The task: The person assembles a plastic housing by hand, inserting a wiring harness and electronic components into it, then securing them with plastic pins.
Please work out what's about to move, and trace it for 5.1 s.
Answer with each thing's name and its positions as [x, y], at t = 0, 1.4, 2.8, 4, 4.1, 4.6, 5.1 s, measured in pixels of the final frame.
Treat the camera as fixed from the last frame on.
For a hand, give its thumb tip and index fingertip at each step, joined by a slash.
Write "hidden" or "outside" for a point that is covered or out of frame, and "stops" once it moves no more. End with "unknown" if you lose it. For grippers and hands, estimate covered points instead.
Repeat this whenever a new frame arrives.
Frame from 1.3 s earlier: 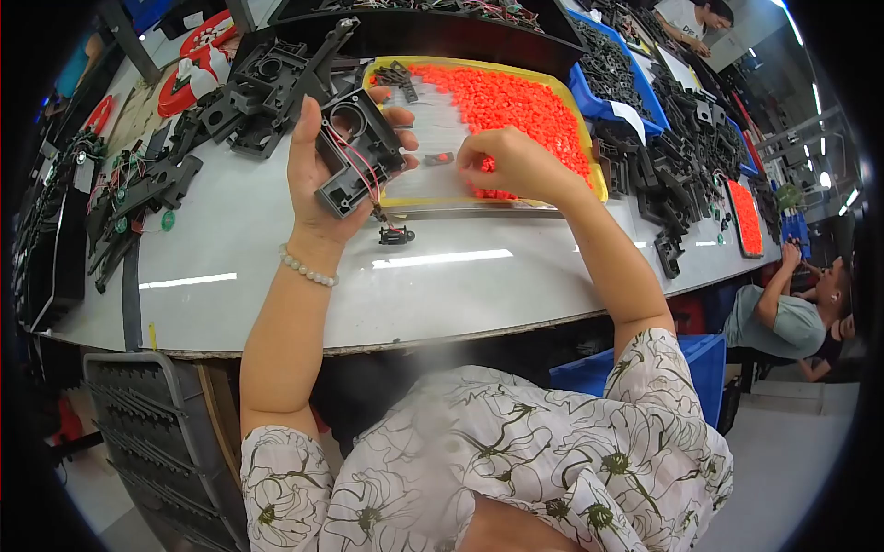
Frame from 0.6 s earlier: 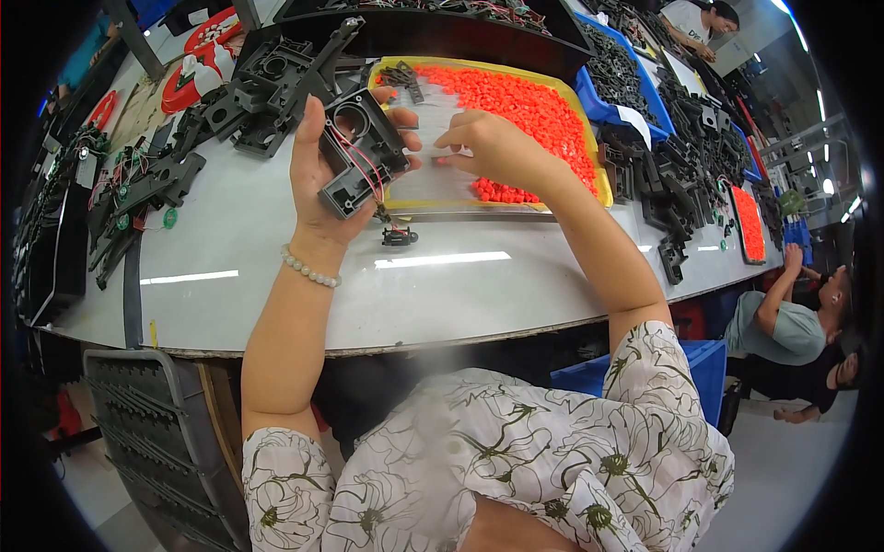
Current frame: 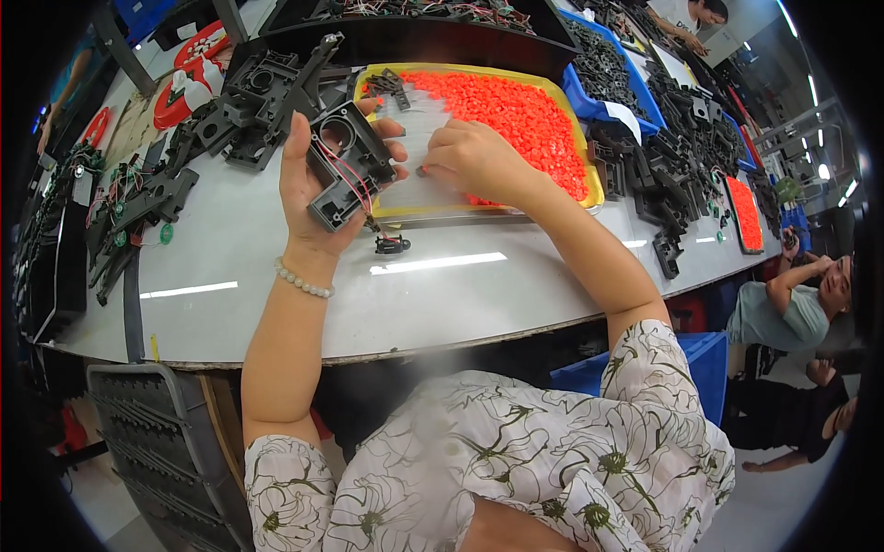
black plastic housing with long rail: [347, 160] [372, 163] [447, 159] [425, 186] [430, 186] [431, 188] [420, 184]
wiring harness with green speaker and circuit board: [360, 193] [384, 203] hidden [440, 222] [444, 224] [448, 226] [440, 224]
small black button holder: [427, 170] [445, 164] hidden hidden hidden hidden hidden
left hand: [286, 117]/[373, 105] [351, 188]/[387, 100] [459, 206]/[441, 122] [436, 218]/[440, 132] [440, 224]/[440, 134] [448, 234]/[436, 132] [436, 224]/[420, 129]
right hand: [436, 171]/[434, 166] [473, 177]/[457, 162] [481, 201]/[460, 185] [469, 221]/[456, 206] [470, 222]/[457, 207] [471, 227]/[452, 209] [461, 223]/[438, 201]

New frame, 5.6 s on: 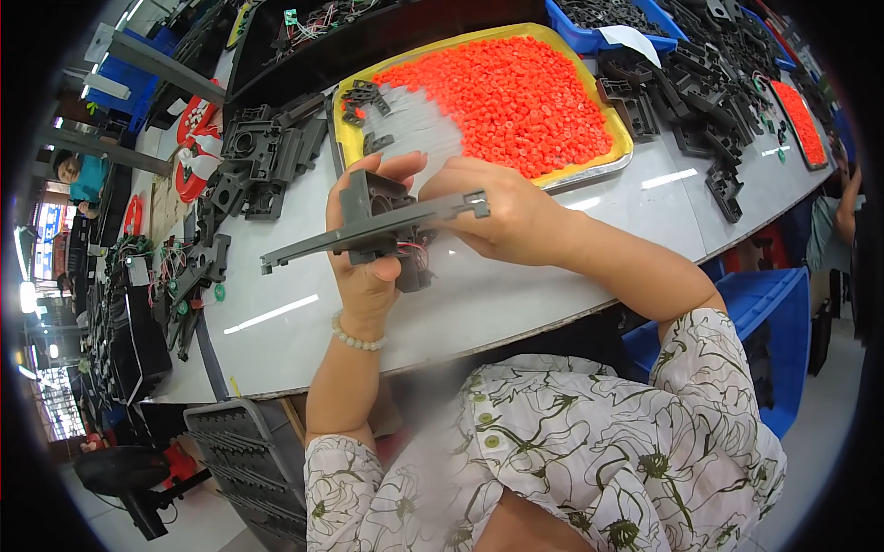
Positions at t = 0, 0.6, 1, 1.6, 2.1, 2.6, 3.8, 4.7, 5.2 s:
black plastic housing with long rail: [378, 224] [371, 224] [387, 219] [373, 225] [368, 217] [365, 202] [401, 213] [326, 215] [320, 216]
wiring harness with green speaker and circuit board: [413, 248] [405, 253] [418, 250] [407, 256] [394, 249] [392, 240] hidden [355, 247] [360, 271]
small black button holder: hidden hidden hidden hidden [414, 217] [411, 214] hidden [375, 213] [371, 217]
small orange plastic button: hidden hidden hidden hidden [420, 213] [412, 212] hidden [374, 213] [370, 218]
left hand: [395, 283]/[368, 151] [386, 281]/[363, 148] [402, 274]/[384, 150] [395, 283]/[370, 151] [354, 261]/[361, 150] [338, 247]/[378, 146] [408, 267]/[417, 160] [231, 248]/[304, 141] [229, 256]/[301, 142]
right hand: [448, 224]/[426, 214] [446, 223]/[434, 210] [453, 231]/[422, 220] [443, 225]/[431, 202] [435, 229]/[432, 208] [437, 223]/[428, 209] [423, 232]/[425, 200] [428, 223]/[411, 215] [423, 275]/[401, 246]

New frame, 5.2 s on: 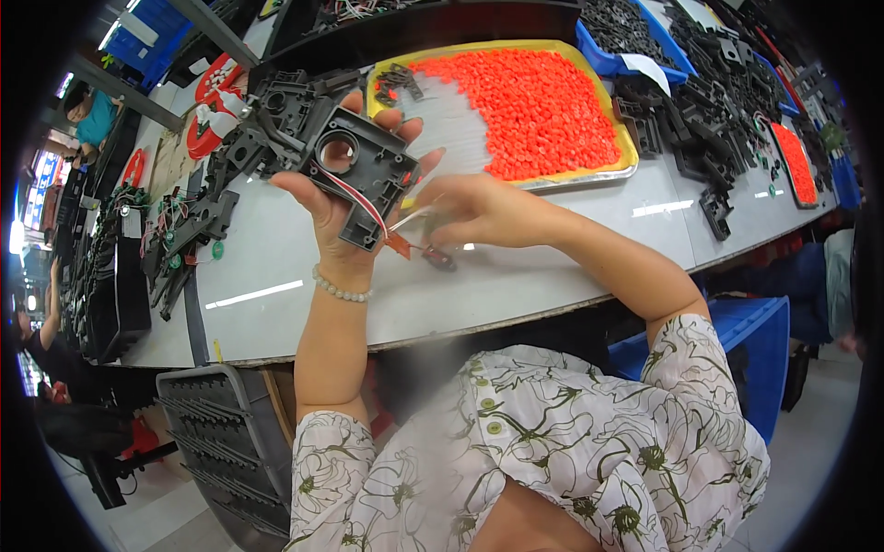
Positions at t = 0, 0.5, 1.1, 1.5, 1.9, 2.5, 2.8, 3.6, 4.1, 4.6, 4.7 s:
black plastic housing with long rail: [359, 168] [383, 172] [398, 171] [400, 169] [394, 172] [377, 164] [366, 160] [366, 164] [369, 165] stops
wiring harness with green speaker and circuit board: [385, 230] [400, 224] [408, 211] [412, 206] [401, 201] [391, 193] [381, 185] [392, 165] [392, 159] [397, 166] [397, 168]
small black button holder: [409, 178] [429, 190] [455, 207] [448, 196] [440, 185] [425, 163] [411, 156] hidden hidden hidden hidden
small orange plastic button: [407, 178] [427, 190] [453, 207] [446, 196] [439, 185] [424, 163] [409, 157] hidden hidden hidden hidden
left hand: [258, 191]/[355, 98] [313, 169]/[399, 107] [346, 163]/[420, 127] [359, 156]/[427, 120] [388, 141]/[404, 114] [359, 132]/[376, 103] [340, 133]/[359, 98] [346, 138]/[349, 103] [355, 140]/[355, 104] [366, 144]/[359, 105] [367, 146]/[360, 106]
right hand: [441, 246]/[421, 218] [458, 181]/[428, 142] [418, 162]/[401, 129] [426, 168]/[416, 143] [438, 144]/[434, 122] [419, 221]/[408, 211] [427, 220]/[420, 209] [454, 174]/[455, 144] [433, 157]/[441, 140] [436, 163]/[445, 152] [438, 164]/[444, 154]

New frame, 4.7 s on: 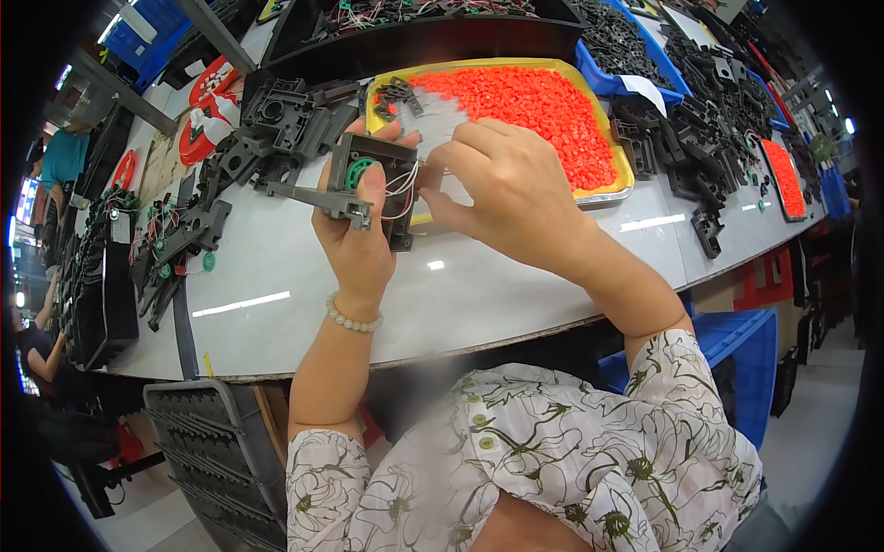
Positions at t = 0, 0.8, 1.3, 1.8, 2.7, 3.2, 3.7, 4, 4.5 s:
wiring harness with green speaker and circuit board: [401, 188] [392, 192] [394, 191] [394, 189] [389, 199] [389, 188] [380, 184] stops
left hand: [372, 165]/[363, 122] [354, 176]/[354, 126] [360, 181]/[350, 129] [360, 172]/[349, 128] [380, 169]/[367, 129] [364, 158]/[362, 127] [369, 159]/[364, 127] [346, 155]/[353, 126] [346, 160]/[341, 125]
right hand: [442, 185]/[449, 176] [426, 193]/[439, 172] [424, 194]/[434, 170] [429, 191]/[432, 170] [414, 209]/[408, 196] [426, 200]/[419, 189] [408, 210]/[396, 199] [467, 162]/[460, 135] [501, 143]/[487, 177]

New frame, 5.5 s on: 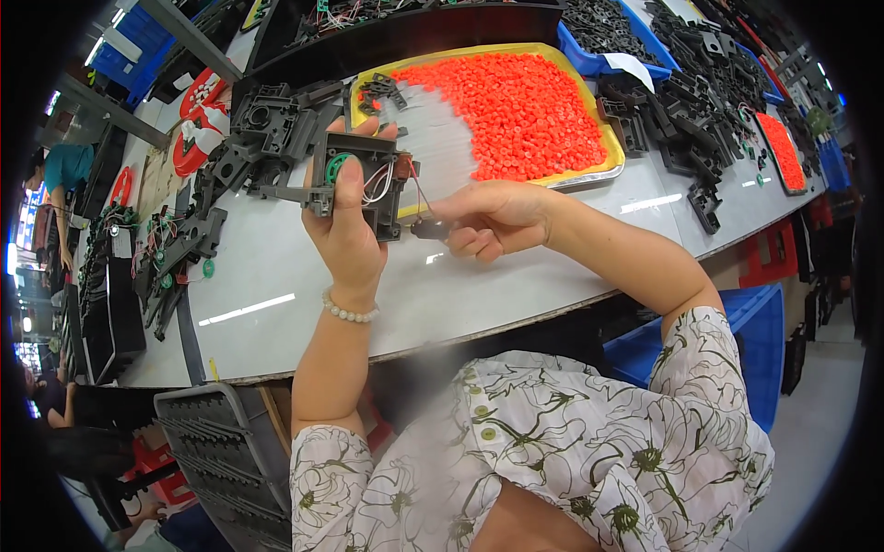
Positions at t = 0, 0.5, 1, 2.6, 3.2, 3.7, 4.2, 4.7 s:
black plastic housing with long rail: [360, 181] [365, 184] [367, 185] [375, 190] stops
wiring harness with green speaker and circuit board: [380, 181] [383, 183] [387, 185] [395, 184] stops
left hand: [348, 162]/[342, 121] [352, 164]/[347, 125] [356, 165]/[350, 124] [375, 169]/[353, 136] [376, 164]/[363, 133] [375, 168]/[355, 139] [381, 166]/[362, 136] [369, 166]/[354, 134]
right hand: [430, 208]/[452, 224] [416, 213]/[432, 215] [413, 225]/[424, 221] [414, 207]/[412, 214] [418, 206]/[416, 218] [414, 204]/[410, 215] [420, 201]/[413, 215] [417, 204]/[417, 219]

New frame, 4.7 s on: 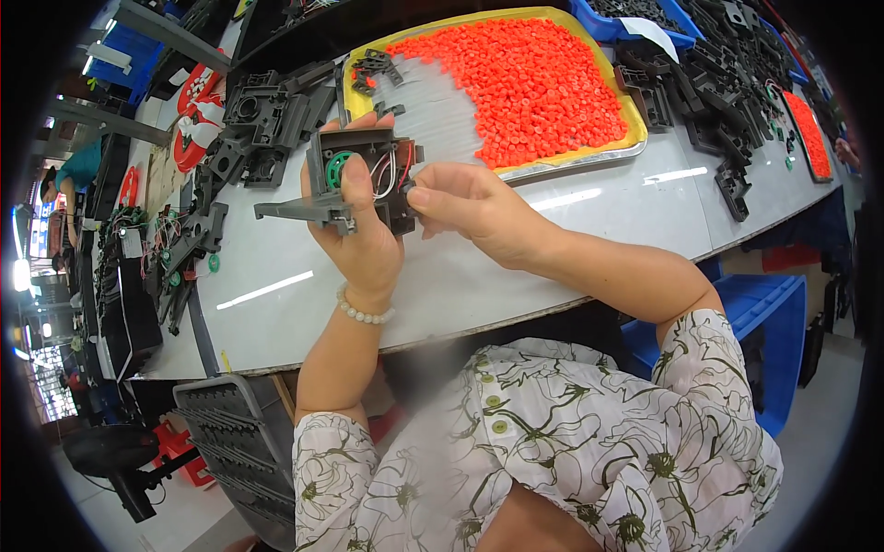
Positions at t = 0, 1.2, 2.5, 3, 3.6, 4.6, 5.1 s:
black plastic housing with long rail: [362, 177] [364, 177] [357, 176] [363, 179] [386, 176] [413, 234] [425, 259]
wiring harness with green speaker and circuit board: [385, 174] [383, 173] [375, 171] [380, 182] [400, 183] [419, 238] [428, 263]
black plastic housing cover: hidden hidden hidden hidden hidden [721, 74] [601, 218]
left hand: [349, 159]/[335, 121] [352, 154]/[343, 127] [329, 155]/[334, 120] [353, 160]/[346, 129] [371, 152]/[370, 124] unknown
right hand: [409, 194]/[412, 209] [407, 189]/[403, 204] [407, 197]/[394, 168] [441, 178]/[394, 164] [443, 177]/[412, 159] [732, 85]/[729, 69] [595, 206]/[595, 154]

